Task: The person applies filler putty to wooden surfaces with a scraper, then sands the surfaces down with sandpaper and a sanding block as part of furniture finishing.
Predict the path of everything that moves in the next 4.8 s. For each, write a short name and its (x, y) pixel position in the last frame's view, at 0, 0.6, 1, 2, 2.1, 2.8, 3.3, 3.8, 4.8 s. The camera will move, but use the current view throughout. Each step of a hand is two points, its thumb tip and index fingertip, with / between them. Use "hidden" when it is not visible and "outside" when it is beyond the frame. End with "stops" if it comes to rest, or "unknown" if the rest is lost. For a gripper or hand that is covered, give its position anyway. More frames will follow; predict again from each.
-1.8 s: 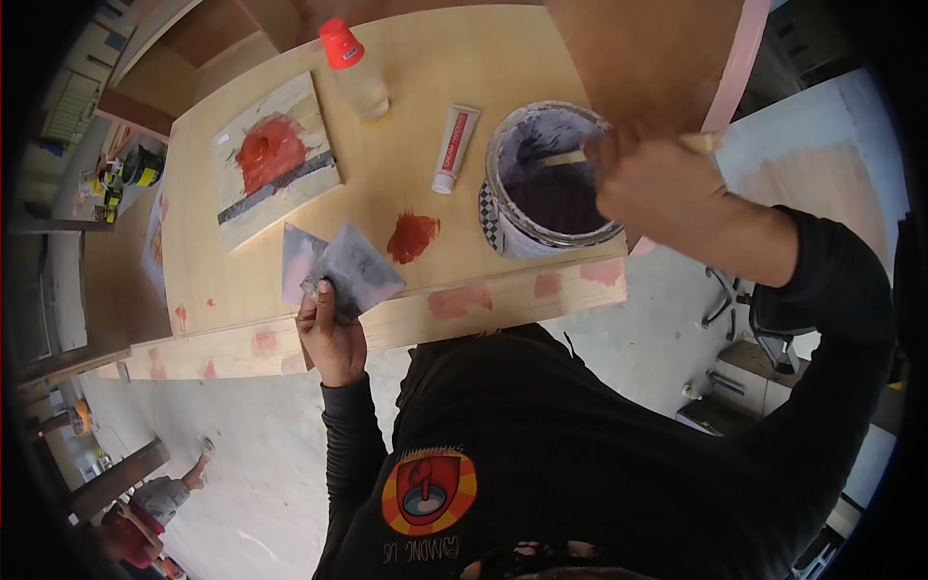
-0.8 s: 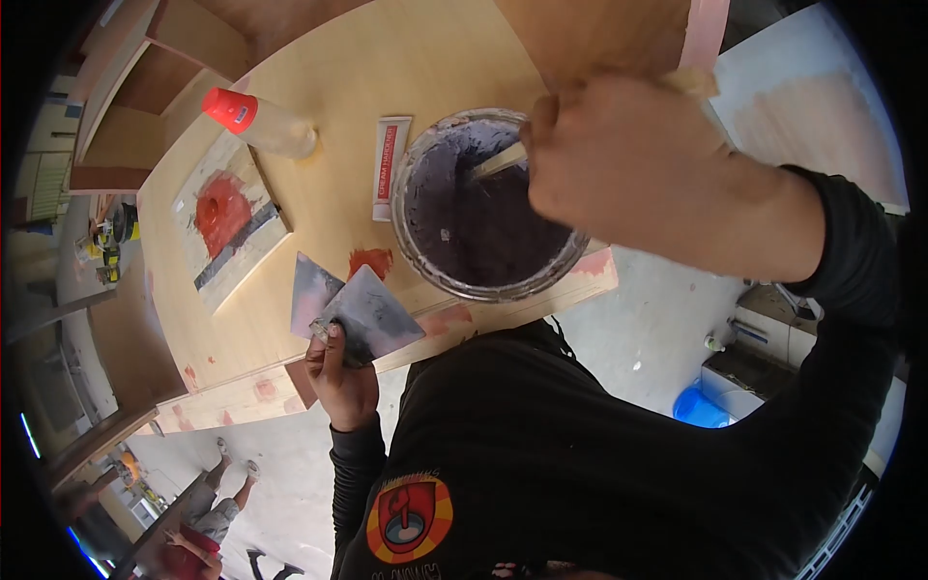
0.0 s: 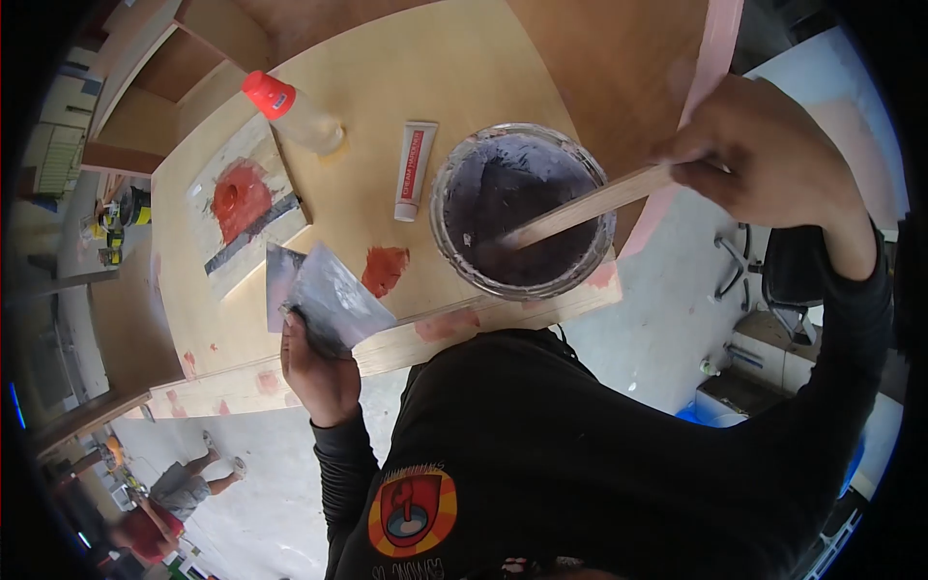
wooden stirring stick: (602, 202) (637, 194) (603, 205) (593, 178) (573, 174) (586, 177) (594, 181) (581, 171) (586, 174)
metal scraper blade with dark grip edge: (338, 300) (366, 242) (429, 252) (401, 267) (421, 274) (385, 259) (380, 256) (430, 275) (341, 245)
metal scraper blade with pink smear: (281, 280) (286, 198) (354, 183) (357, 215) (370, 238) (345, 204) (337, 199) hidden hidden
left hand: (286, 316)/(304, 287) (293, 237)/(316, 203) (356, 223)/(382, 186) (343, 262)/(372, 229) (351, 261)/(379, 231) (326, 256)/(354, 228) (321, 259)/(343, 227) (357, 262)/(389, 220) (301, 254)/(315, 236)
right hand: (698, 170)/(682, 164) (761, 288)/(757, 263) (741, 316)/(745, 296) (714, 300)/(713, 296) (704, 300)/(702, 296) (708, 301)/(706, 295) (700, 305)/(700, 297) (670, 317)/(673, 286) (704, 325)/(684, 310)

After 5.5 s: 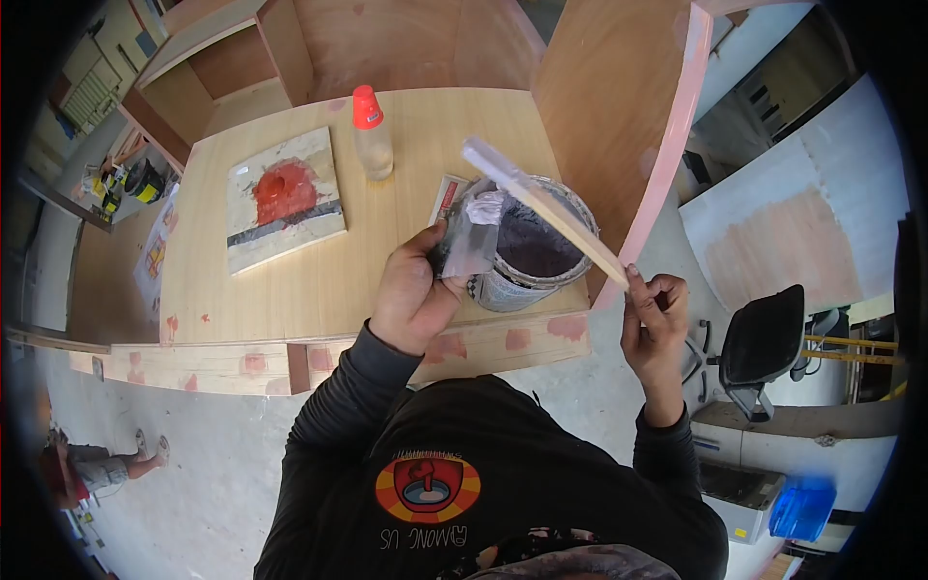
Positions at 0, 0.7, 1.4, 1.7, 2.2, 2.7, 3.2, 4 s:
wooden stirring stick: (554, 213) (608, 231) (583, 217) stops
metal scraper blade with dark grip edge: (471, 233) (435, 224) (453, 342) (418, 390) (206, 460) (182, 396) (166, 355) (157, 364)
metal scraper blade with pink smear: hidden (430, 177) (434, 257) (389, 288) (297, 301) (185, 362) (162, 330) (281, 198)
left hand: (439, 221)/(454, 213) (399, 216)/(420, 208) (405, 319)/(416, 288) (368, 376)/(377, 347) (188, 463)/(186, 440) (167, 402)/(168, 383) (150, 371)/(153, 357) (140, 376)/(144, 363)
right hand: (636, 300)/(629, 269) (699, 299)/(684, 269) (500, 281)/(476, 267) (427, 278)/(417, 267) (298, 300)/(295, 270) (185, 357)/(183, 344) (165, 340)/(164, 331) (299, 202)/(281, 190)

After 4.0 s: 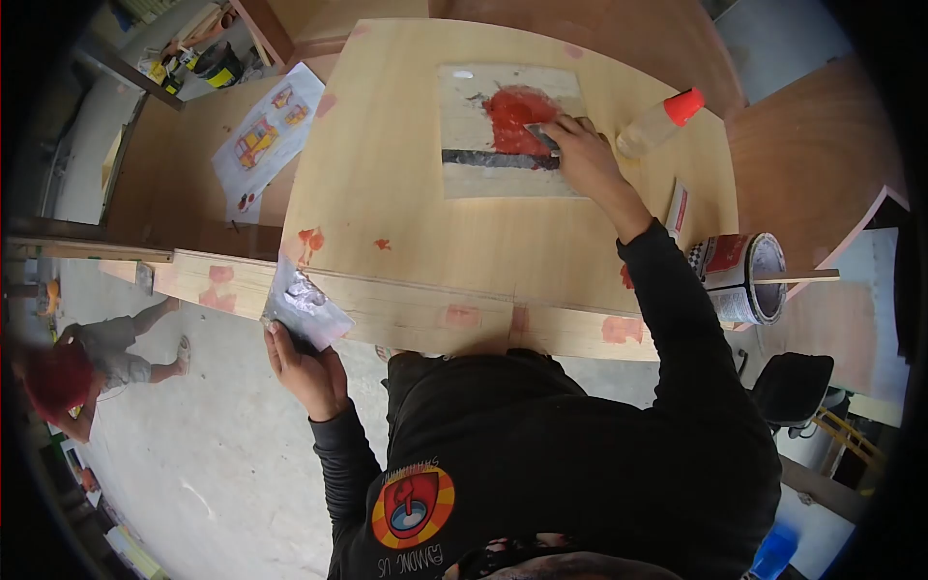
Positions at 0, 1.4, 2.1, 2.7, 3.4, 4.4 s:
metal scraper blade with dark grip edge: (304, 307) (277, 337) (295, 341) (297, 362) (304, 351) (282, 343)
metal scraper blade with pink smear: (544, 136) (520, 174) (313, 306) (312, 328) (339, 309) (315, 322)
left hand: (271, 324)/(275, 302) (253, 364)/(257, 336) (274, 365)/(274, 343) (272, 377)/(274, 358) (283, 370)/(277, 350) (265, 371)/(266, 354)
right hand: (569, 151)/(546, 127) (531, 179)/(523, 152) (364, 310)/(315, 324) (361, 333)/(313, 349) (386, 311)/(335, 328) (372, 331)/(319, 343)

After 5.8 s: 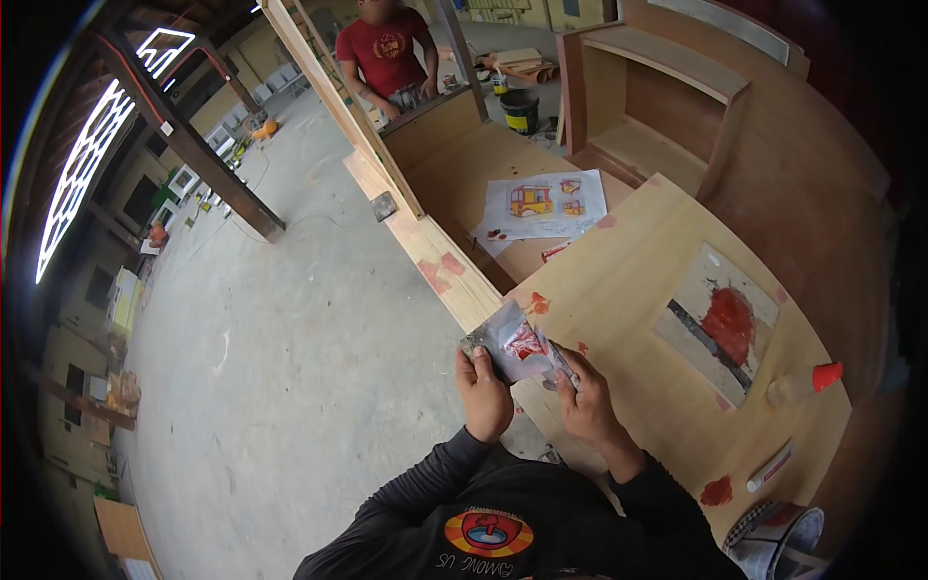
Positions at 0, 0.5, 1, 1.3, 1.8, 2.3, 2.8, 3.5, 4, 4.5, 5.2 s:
metal scraper blade with dark grip edge: (508, 342) (510, 336) (521, 320) (521, 320) (509, 317) (510, 312) (512, 311) (504, 316) stops
metal scraper blade with pink smear: (558, 362) (591, 328) (596, 307) (577, 317) (570, 364) (613, 342) (614, 330) (600, 346) (593, 349) stops
left hand: (477, 347)/(483, 335) (483, 338)/(490, 323) (492, 326)/(497, 306) (491, 326)/(494, 307) (476, 325)/(481, 310) (475, 318)/(483, 306) (480, 321)/(488, 310) (475, 325)/(479, 308) stops
right hand: (559, 370)/(553, 343) (607, 340)/(598, 317) (619, 322)/(611, 300) (586, 336)/(582, 307) (573, 373)/(569, 349) (641, 333)/(625, 322) (647, 333)/(636, 321) (626, 343)/(618, 327) (616, 345)/(607, 334) stops

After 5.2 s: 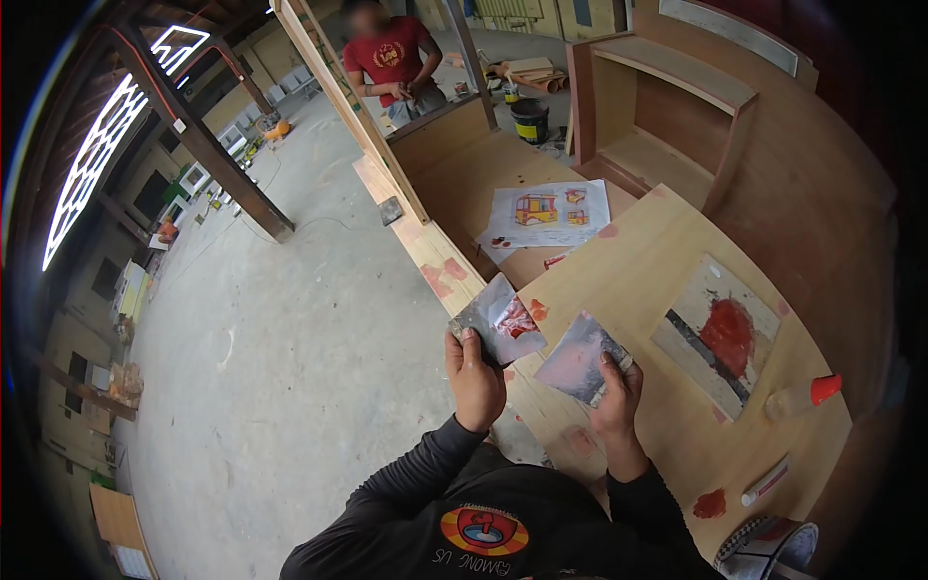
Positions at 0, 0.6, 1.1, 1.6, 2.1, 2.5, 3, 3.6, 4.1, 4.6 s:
metal scraper blade with pink smear: (581, 360) (582, 360) (582, 360) (583, 362) (582, 363) (581, 361) (617, 330) (619, 345) stops
right hand: (605, 356)/(597, 345) (604, 357)/(596, 346) (604, 357)/(596, 348) (604, 357)/(595, 350) (602, 359)/(595, 350) (603, 358)/(595, 347) (625, 341)/(621, 333) (618, 353)/(622, 354) (619, 353)/(624, 351) (625, 353)/(629, 348)

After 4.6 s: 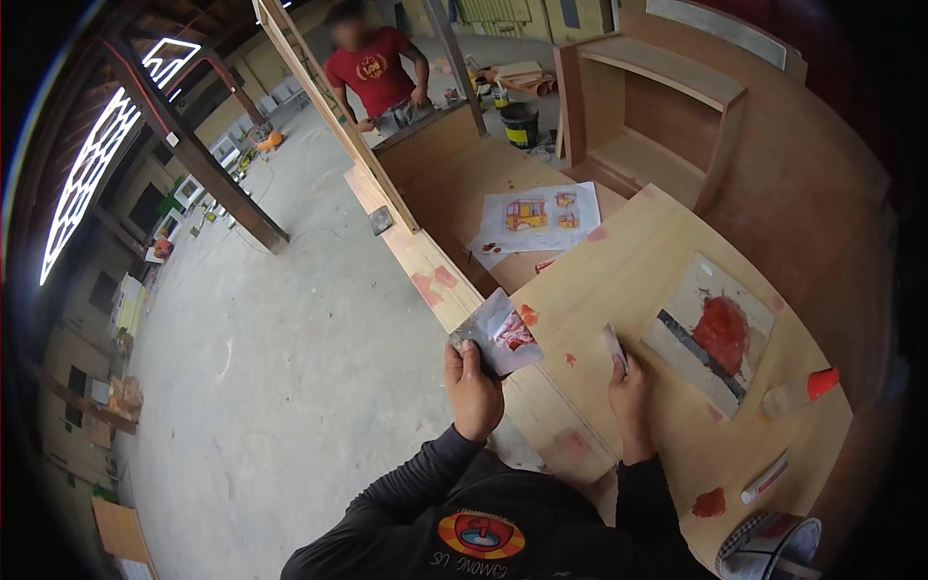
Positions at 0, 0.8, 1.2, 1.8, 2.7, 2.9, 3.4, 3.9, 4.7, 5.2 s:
metal scraper blade with dark grip edge: (496, 335) (492, 328) (489, 295) (505, 276) (540, 326) (535, 311) (536, 313) (552, 306) (559, 296) (554, 304)
metal scraper blade with pink smear: (615, 351) (625, 369) (583, 347) (558, 326) (605, 309) (598, 314) (595, 325) (622, 303) (607, 306) (588, 344)
left hand: (467, 341)/(476, 327) (463, 335)/(469, 317) (461, 302)/(454, 278) (478, 291)/(472, 268) (512, 317)/(522, 307) (508, 308)/(523, 299) (506, 308)/(529, 296) (526, 306)/(545, 295) (539, 299)/(543, 280) (534, 301)/(536, 284)
right hand: (617, 357)/(621, 351) (628, 378)/(627, 375) (593, 358)/(591, 354) (568, 328)/(565, 329) (611, 323)/(609, 316) (604, 327)/(601, 326) (596, 332)/(606, 311) (617, 323)/(618, 312) (607, 318)/(608, 306) (580, 352)/(587, 337)

